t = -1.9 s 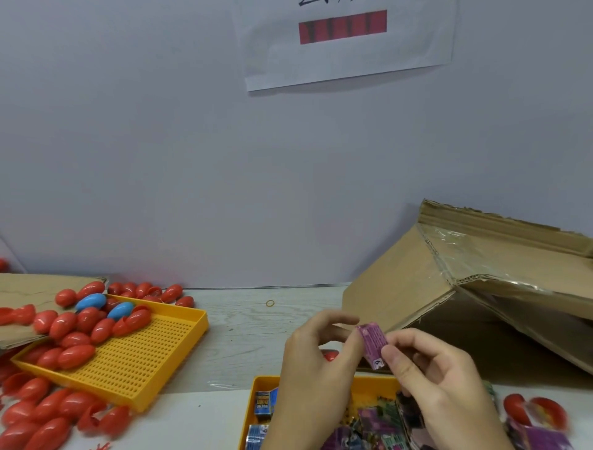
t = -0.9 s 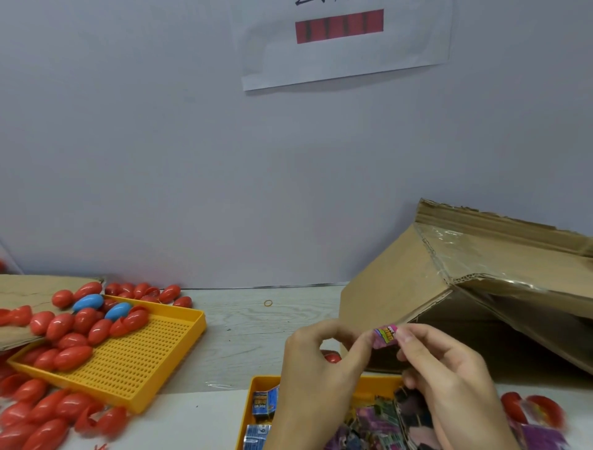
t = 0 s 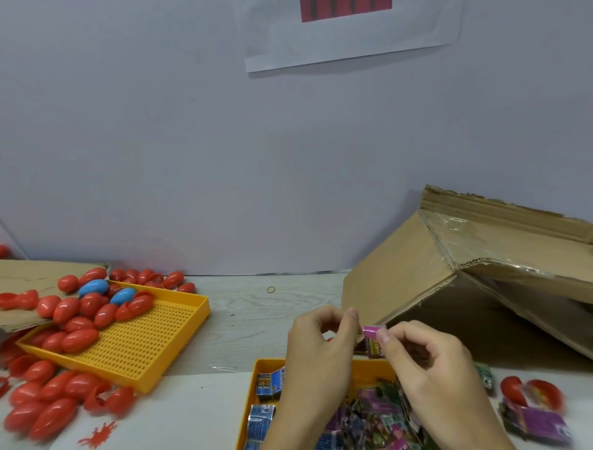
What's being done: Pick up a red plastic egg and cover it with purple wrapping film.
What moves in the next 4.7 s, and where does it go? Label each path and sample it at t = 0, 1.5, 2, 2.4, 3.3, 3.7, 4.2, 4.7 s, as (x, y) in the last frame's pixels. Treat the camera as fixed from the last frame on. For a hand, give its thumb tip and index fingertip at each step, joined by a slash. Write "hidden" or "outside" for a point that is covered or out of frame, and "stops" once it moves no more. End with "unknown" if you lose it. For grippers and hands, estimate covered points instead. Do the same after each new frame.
red plastic egg: hidden hidden (344, 319) (339, 309) (360, 329) (358, 330) (361, 332) (363, 332)
purple wrapping film sleeve: (374, 341) (381, 323) (396, 315) (387, 324) (390, 321) (380, 326) (383, 324) (385, 318)
left hand: (356, 301)/(374, 335) (385, 322)/(383, 343) (359, 317)/(344, 297) (330, 299)/(344, 297) (359, 312)/(361, 320) (353, 310)/(360, 320) (356, 310)/(368, 326) (356, 307)/(360, 323)
right hand: (375, 332)/(375, 361) (383, 327)/(379, 315) (405, 316)/(395, 315) (391, 320)/(392, 315) (391, 321)/(388, 319) (379, 328)/(377, 329) (380, 323)/(382, 314) (384, 325)/(384, 331)

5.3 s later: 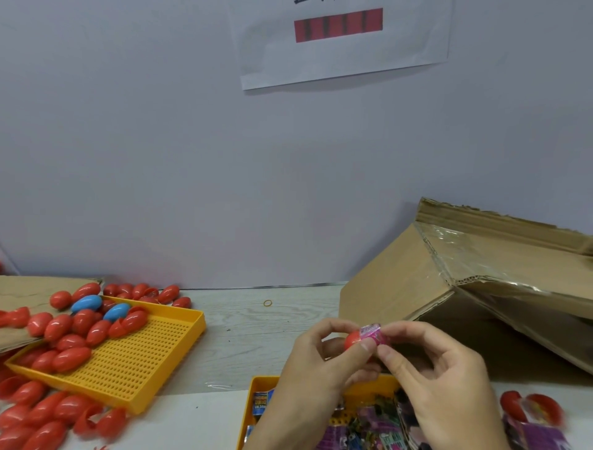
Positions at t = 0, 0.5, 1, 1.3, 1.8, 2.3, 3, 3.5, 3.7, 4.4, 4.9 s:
red plastic egg: (358, 341) (365, 338) (369, 340) (369, 339) (369, 342) (371, 342) (372, 338) (377, 343) (376, 342) stops
purple wrapping film sleeve: (372, 335) (378, 337) (383, 334) (385, 334) (384, 337) (385, 338) (378, 324) (378, 331) (378, 330) (374, 332) (374, 333)
left hand: (379, 343)/(368, 331) (388, 354)/(367, 325) (380, 337)/(377, 329) (379, 344)/(376, 324) (382, 348)/(375, 328) (387, 355)/(376, 331) (382, 336)/(374, 324) (378, 327)/(385, 330) (371, 320)/(384, 326) (375, 321)/(398, 345) (362, 319)/(393, 330)
right hand: (371, 357)/(374, 334) (384, 348)/(380, 319) (385, 345)/(378, 335) (387, 344)/(380, 329) (384, 350)/(379, 326) (374, 348)/(378, 336) (355, 368)/(373, 330) (354, 374)/(369, 333) (353, 372)/(368, 330) (356, 381)/(362, 330) (351, 377)/(364, 327)

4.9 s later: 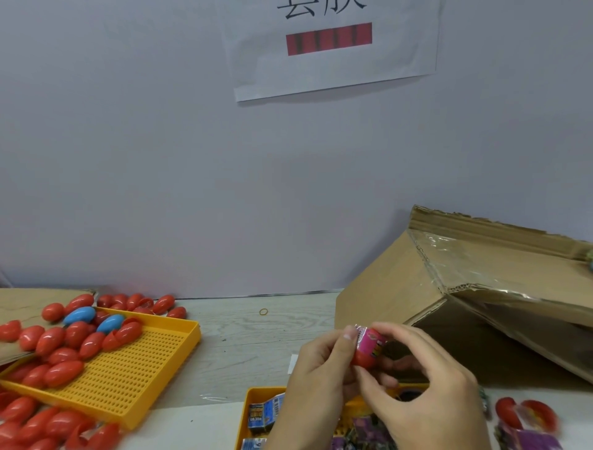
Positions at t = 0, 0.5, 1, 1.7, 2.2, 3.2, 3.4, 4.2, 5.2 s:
red plastic egg: (367, 351) (365, 353) (367, 354) (364, 357) (362, 356) (327, 322) (325, 320) (547, 256) hidden
purple wrapping film sleeve: (369, 342) (366, 346) (369, 351) (365, 354) (364, 353) (326, 318) (324, 316) (547, 256) hidden
left hand: (356, 328)/(387, 339) (350, 324)/(386, 352) (366, 334)/(391, 363) (363, 325)/(385, 351) (351, 317)/(383, 339) (323, 313)/(343, 315) (320, 310)/(333, 315) (503, 192)/(466, 212) (127, 334)/(129, 317)
right hand: (346, 387)/(358, 337) (349, 389)/(355, 344) (351, 391)/(353, 341) (345, 392)/(347, 343) (347, 390)/(351, 341) (373, 359)/(366, 322) (375, 358)/(366, 321) (375, 371)/(375, 339) (360, 368)/(337, 364)

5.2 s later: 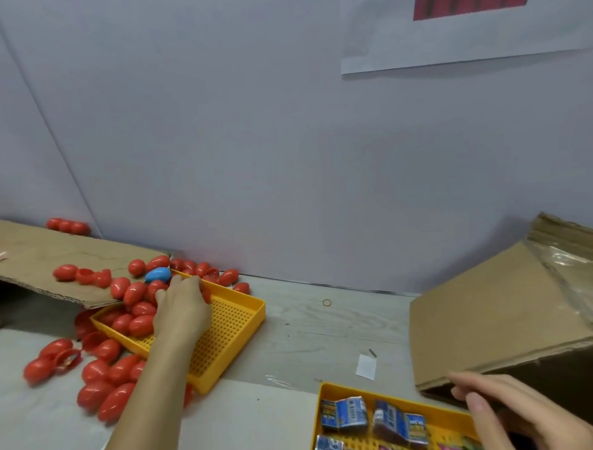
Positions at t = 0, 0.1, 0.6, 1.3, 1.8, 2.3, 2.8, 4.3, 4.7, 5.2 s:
red plastic egg: hidden hidden hidden (375, 348) (367, 342) (372, 357) (410, 388) (392, 397) (397, 394) (404, 394)
purple wrapping film sleeve: hidden hidden outside outside outside outside (456, 433) (427, 442) (464, 420) (468, 414)
left hand: (200, 300)/(201, 285) (204, 298)/(203, 284) (233, 271)/(214, 281) (371, 327)/(390, 332) (366, 318)/(380, 321) (382, 333)/(387, 375) (456, 375)/(468, 395) (475, 422)/(412, 435) (469, 379)/(415, 433) (481, 406)/(468, 408)
right hand: (464, 394)/(440, 384) (461, 387)/(440, 384) (471, 398)/(453, 373) outside/(372, 445) outside/(381, 433) (430, 437)/(437, 437) (445, 436)/(448, 418) outside/(424, 394) (455, 433)/(448, 376) (480, 433)/(471, 353)

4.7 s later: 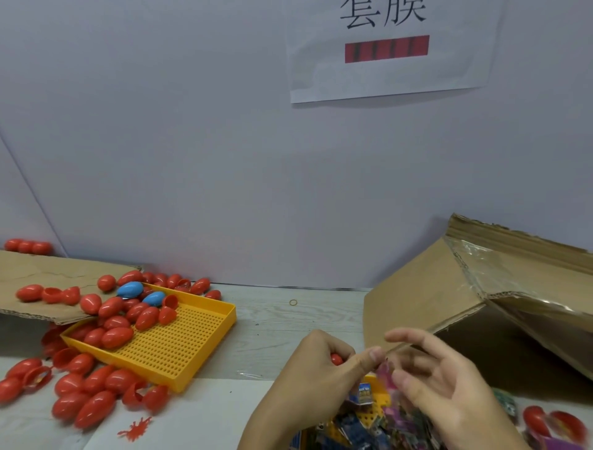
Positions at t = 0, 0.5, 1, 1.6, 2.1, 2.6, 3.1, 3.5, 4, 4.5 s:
red plastic egg: (336, 360) (341, 360) (341, 356) (343, 357) (344, 355) (343, 349) (334, 352) (332, 352) (334, 351) (365, 343)
purple wrapping film sleeve: (387, 375) (391, 370) (387, 365) (384, 377) (404, 358) (394, 349) (386, 376) (380, 394) (396, 370) (415, 341)
left hand: (390, 344)/(354, 392) (399, 363)/(393, 367) (385, 350)/(393, 355) (375, 358)/(385, 356) (398, 351)/(394, 354) (403, 361)/(389, 355) (388, 363)/(384, 363) (385, 365)/(380, 370) (385, 338)/(382, 354) (390, 356)/(372, 339)
right hand: (383, 387)/(377, 345) (398, 383)/(395, 326) (396, 375)/(390, 330) (388, 382)/(373, 355) (396, 364)/(405, 352) (382, 361)/(407, 351) (412, 380)/(387, 330) (392, 377)/(365, 393) (403, 381)/(379, 375) (420, 337)/(416, 337)

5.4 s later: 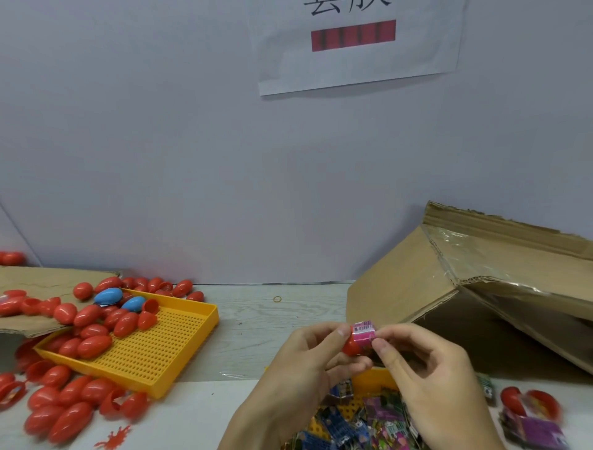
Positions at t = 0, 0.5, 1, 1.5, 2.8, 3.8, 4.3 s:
red plastic egg: (354, 343) (361, 341) (363, 341) (362, 342) (373, 331) (374, 340) (371, 339)
purple wrapping film sleeve: (363, 336) (375, 341) (378, 340) (379, 339) (380, 321) (375, 333) (374, 329)
left hand: (354, 330)/(369, 335) (384, 353)/(375, 327) (386, 352)/(374, 330) (385, 353)/(371, 329) (386, 332)/(379, 318) (365, 320)/(388, 332) (366, 322)/(402, 358)
right hand: (369, 346)/(368, 333) (376, 341)/(378, 345) (385, 340)/(377, 337) (388, 337)/(381, 323) (364, 363)/(380, 321) (355, 365)/(361, 325) (353, 368)/(360, 325)

